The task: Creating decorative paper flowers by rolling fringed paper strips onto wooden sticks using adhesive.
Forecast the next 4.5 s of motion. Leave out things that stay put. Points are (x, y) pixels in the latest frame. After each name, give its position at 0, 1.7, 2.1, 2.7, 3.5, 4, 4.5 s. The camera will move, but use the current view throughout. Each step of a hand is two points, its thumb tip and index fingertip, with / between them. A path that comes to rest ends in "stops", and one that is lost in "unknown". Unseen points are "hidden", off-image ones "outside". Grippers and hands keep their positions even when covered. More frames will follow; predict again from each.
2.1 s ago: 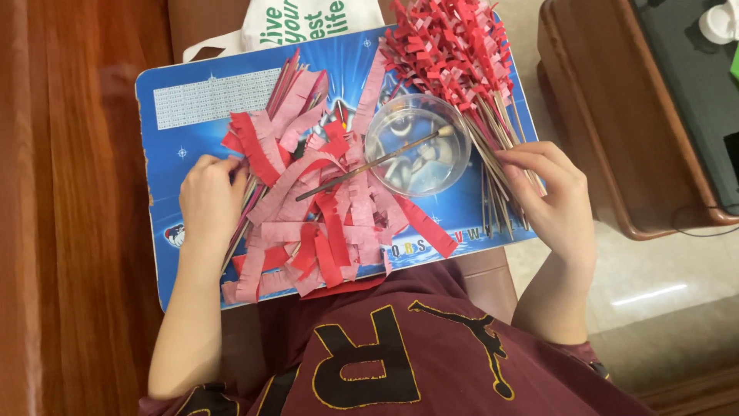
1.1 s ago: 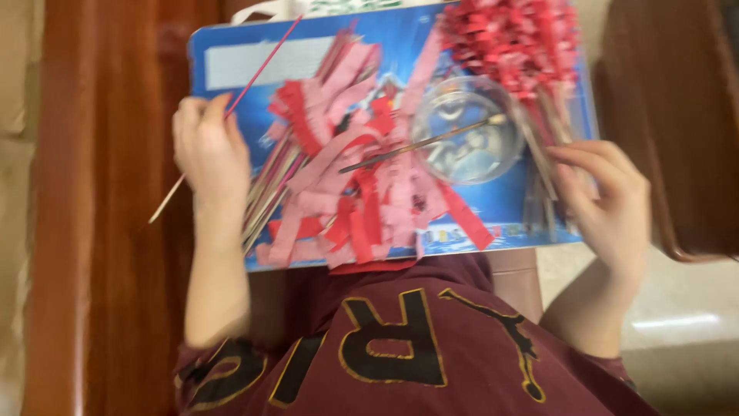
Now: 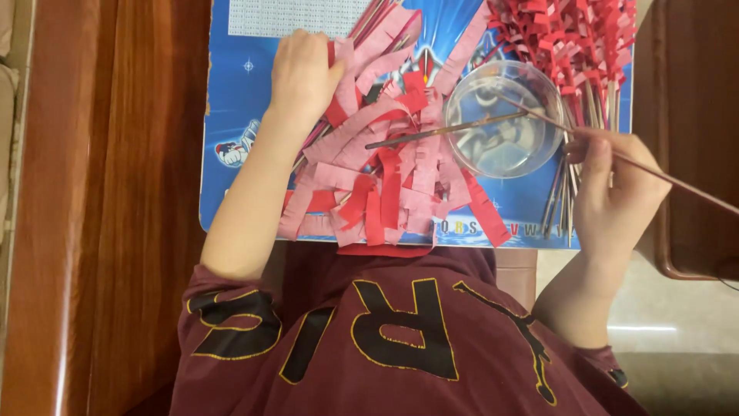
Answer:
thin red-tinted wooden stick: (624, 157) (597, 166) (576, 199) (538, 101) (505, 105) (495, 125) (506, 149)
red-pink fringed paper strip: (339, 58) (325, 57) (379, 52) (491, 40) (503, 65) (480, 79) (506, 115)
left hand: (340, 57)/(325, 49) (338, 5)/(315, 17) unknown
right hand: (608, 134)/(588, 139) (607, 168)/(592, 162) (582, 190)/(571, 164) (524, 182)/(545, 147) (502, 187)/(516, 156) (500, 200)/(507, 170) (519, 142)/(535, 86)

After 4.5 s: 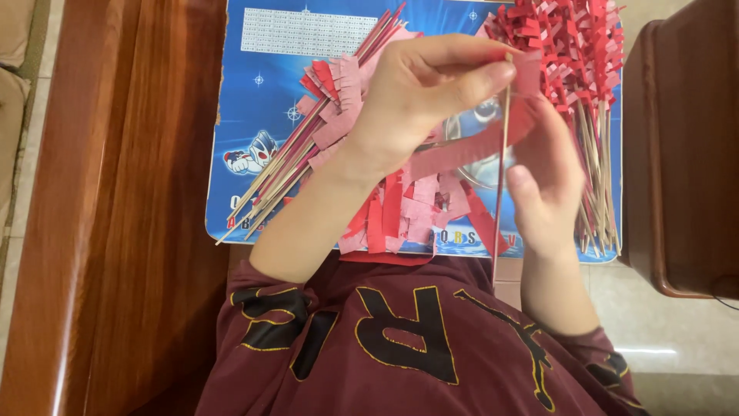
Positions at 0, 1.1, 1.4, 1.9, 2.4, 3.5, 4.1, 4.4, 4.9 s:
thin red-tinted wooden stick: (502, 162) (463, 135) (468, 146) (462, 150) (461, 137) (458, 120) (460, 122) (460, 121) (454, 124)
red-pink fringed paper strip: (502, 131) (462, 91) (466, 109) (488, 95) (484, 100) (457, 77) (459, 90) (471, 83) (459, 91)
left hand: (493, 77)/(505, 58) (426, 27)/(442, 15) (444, 54)/(459, 31) (448, 69)/(465, 51) (429, 43)/(440, 27) (391, 24)/(415, 18) (400, 28)/(422, 24) (408, 20)/(419, 9) (402, 27)/(416, 13)
right hand: (515, 157)/(528, 106) (525, 155)/(523, 127) (487, 137)/(490, 109) (528, 102)/(510, 86) (527, 134)/(508, 118) (486, 193)/(490, 180) (488, 195)/(488, 182) (487, 196)/(489, 182) (488, 202)/(483, 191)

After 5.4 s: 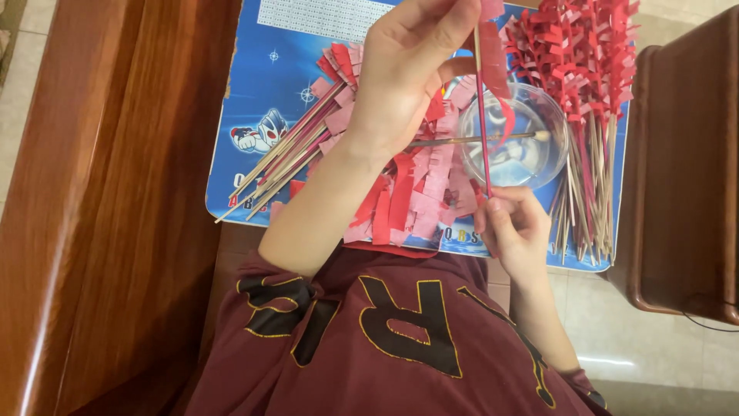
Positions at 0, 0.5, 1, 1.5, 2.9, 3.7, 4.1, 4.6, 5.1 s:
thin red-tinted wooden stick: (482, 121) (477, 122) (482, 122) (481, 123) (488, 127) (487, 129) (488, 122) (484, 125) (486, 137)
red-pink fringed paper strip: (497, 75) (486, 94) (466, 99) (468, 108) (480, 107) (490, 90) (470, 105) (466, 95) (477, 111)
left hand: (458, 16)/(478, 10) (452, 15)/(481, 17) (453, 9)/(474, 8) (457, 5)/(477, 25) (467, 21)/(479, 8) (463, 43)/(469, 21) (455, 18)/(464, 9) (450, 16)/(462, 17) (456, 27)/(479, 30)
right hand: (494, 204)/(491, 193) (487, 204)/(481, 196) (492, 200)/(499, 188) (495, 207)/(493, 196) (494, 211)/(491, 201) (503, 217)/(498, 210) (505, 210)/(507, 200) (504, 208)/(507, 199) (506, 216)/(500, 207)

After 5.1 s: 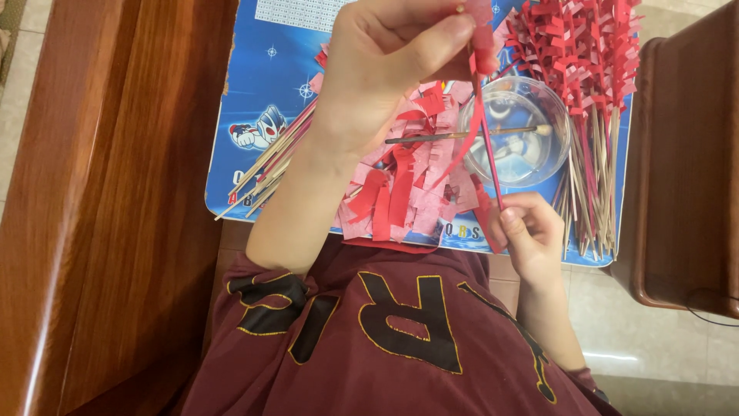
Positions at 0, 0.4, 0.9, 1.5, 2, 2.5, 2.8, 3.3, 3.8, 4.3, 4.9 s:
thin red-tinted wooden stick: (486, 133) (483, 136) (486, 125) (495, 126) (501, 124) (499, 122) (491, 122) (483, 129) stops
red-pink fringed paper strip: (477, 106) (478, 109) (469, 107) (475, 91) (478, 95) (482, 96) (476, 102) (481, 86) (488, 83) (489, 75) (492, 107)
left hand: (456, 20)/(478, 24) (459, 31)/(480, 31) (462, 29)/(475, 10) (470, 32)/(477, 13) (471, 23)/(487, 23) (462, 32)/(475, 4) (457, 26)/(476, 34) (457, 33)/(475, 44) (445, 33)/(474, 32) (458, 40)/(486, 47) (474, 60)/(492, 44)
right hand: (506, 213)/(500, 204) (496, 219)/(496, 209) (495, 203)/(500, 193) (506, 197)/(515, 189) (511, 193)/(518, 189) (508, 195)/(516, 191) (504, 198)/(510, 192) (497, 212)/(495, 205) (494, 213)/(487, 211) (484, 213)/(473, 216) (484, 209)/(468, 210)

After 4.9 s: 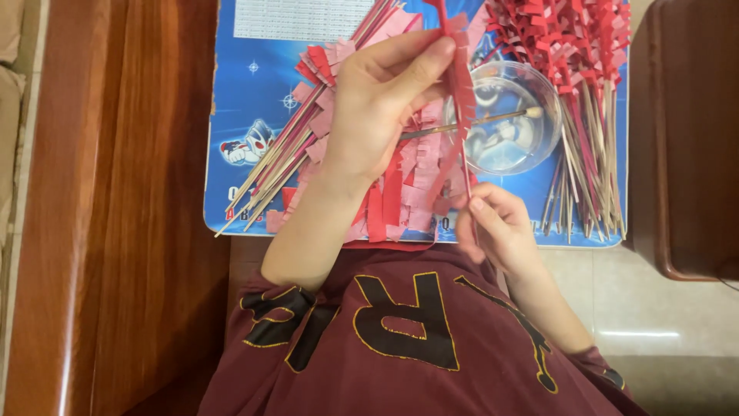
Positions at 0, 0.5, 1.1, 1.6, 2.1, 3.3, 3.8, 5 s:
thin red-tinted wooden stick: (460, 125) (457, 111) (465, 108) (469, 112) (469, 115) (479, 115) (483, 116) (502, 109)
red-pink fringed paper strip: (462, 98) (464, 87) (482, 89) (477, 94) (482, 101) (488, 91) (493, 87) (508, 90)
left hand: (436, 53)/(454, 34) (436, 53)/(449, 36) (454, 69)/(462, 46) (454, 68)/(470, 53) (453, 76)/(469, 59) (466, 88)/(485, 77) (475, 98)/(479, 77) (492, 115)/(511, 99)
right hand: (476, 200)/(461, 201) (470, 190)/(470, 188) (474, 189)/(473, 184) (477, 194)/(472, 187) (479, 201)/(467, 191) (482, 190)/(462, 185) (482, 186)/(469, 173) (506, 187)/(476, 192)

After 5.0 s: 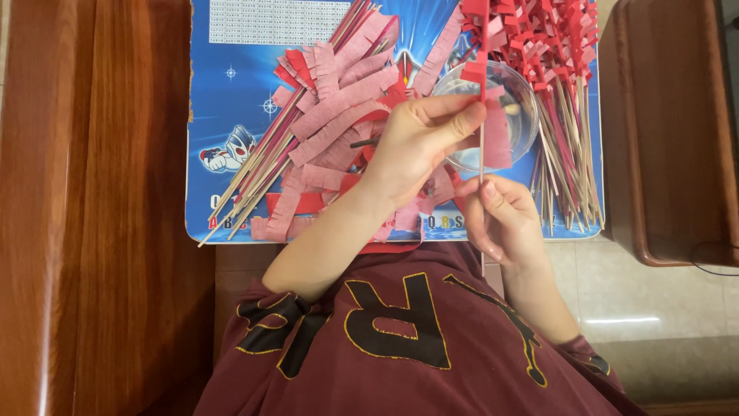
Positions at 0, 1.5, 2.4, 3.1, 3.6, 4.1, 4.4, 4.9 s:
thin red-tinted wooden stick: (483, 106) (486, 108) (489, 107) (446, 103) (470, 113) (461, 88) (468, 83) (401, 67)
red-pink fringed paper strip: (487, 87) (490, 85) (491, 85) (446, 75) (473, 77) (458, 69) (461, 60) (383, 47)
left hand: (473, 112)/(491, 96) (477, 114)/(487, 100) (479, 123)/(490, 106) (440, 97)/(446, 88) (465, 111)/(471, 105) (459, 97)/(461, 88) (460, 96)/(470, 87) (409, 117)/(412, 100)
right hand: (491, 183)/(461, 189) (483, 177)/(486, 170) (498, 173)/(479, 172) (545, 122)/(516, 121) (561, 143)/(523, 131) (502, 162)/(497, 144) (484, 165)/(491, 147) (450, 169)/(458, 140)

